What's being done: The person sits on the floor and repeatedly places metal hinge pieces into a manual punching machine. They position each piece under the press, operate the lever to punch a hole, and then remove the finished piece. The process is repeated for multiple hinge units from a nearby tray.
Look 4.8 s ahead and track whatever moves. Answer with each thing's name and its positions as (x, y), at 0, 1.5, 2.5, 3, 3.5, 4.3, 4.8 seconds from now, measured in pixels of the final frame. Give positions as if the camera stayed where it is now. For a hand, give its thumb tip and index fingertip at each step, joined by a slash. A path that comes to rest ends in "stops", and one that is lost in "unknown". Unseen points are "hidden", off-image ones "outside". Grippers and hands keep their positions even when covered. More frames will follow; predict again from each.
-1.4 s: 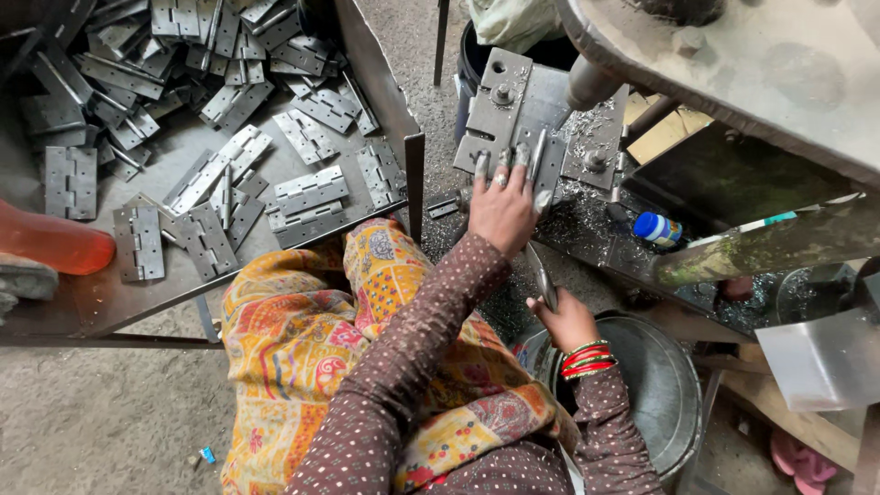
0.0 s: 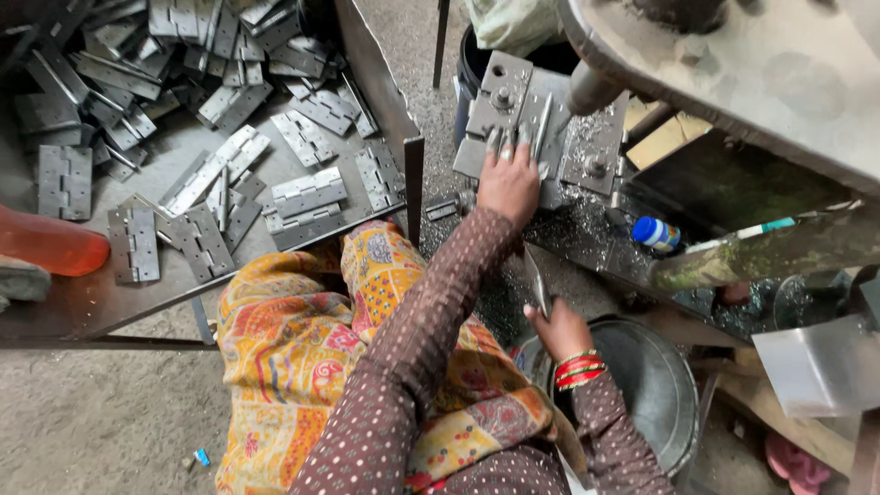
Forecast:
steel butt hinge: (543, 128) (553, 93) (553, 93) (553, 93) (553, 93) hidden hidden
steel butt hinge: (309, 191) (289, 195) (293, 177) (477, 148) (544, 161) (545, 141) (546, 147)
left hand: (527, 173)/(523, 162) (336, 201)/(334, 176) (316, 183)/(316, 168) (490, 174)/(480, 149) (534, 178)/(528, 166) (527, 183)/(530, 170) (527, 182)/(525, 175)

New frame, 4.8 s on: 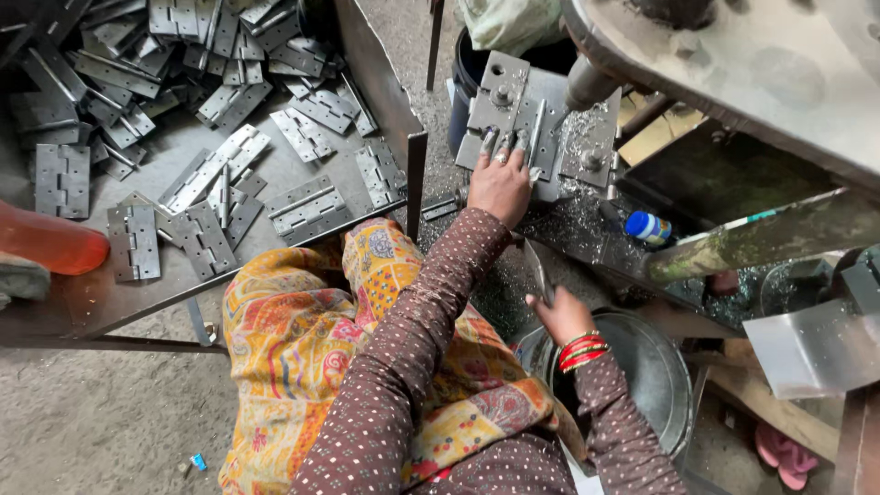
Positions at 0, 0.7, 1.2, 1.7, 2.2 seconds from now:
steel butt hinge: (536, 138) (540, 118) (544, 116) (540, 92) (534, 180)
metal machine lever handle: (542, 279) (542, 277) (532, 290) (518, 291) (543, 276)
left hand: (519, 174)/(517, 168) (522, 163)/(521, 158) (527, 154)/(525, 152) (521, 139)/(519, 141) (521, 218)/(523, 197)
right hand: (528, 300)/(547, 305) (528, 299)/(547, 305) (522, 302)/(540, 309) (505, 303)/(520, 307) (529, 295)/(550, 295)

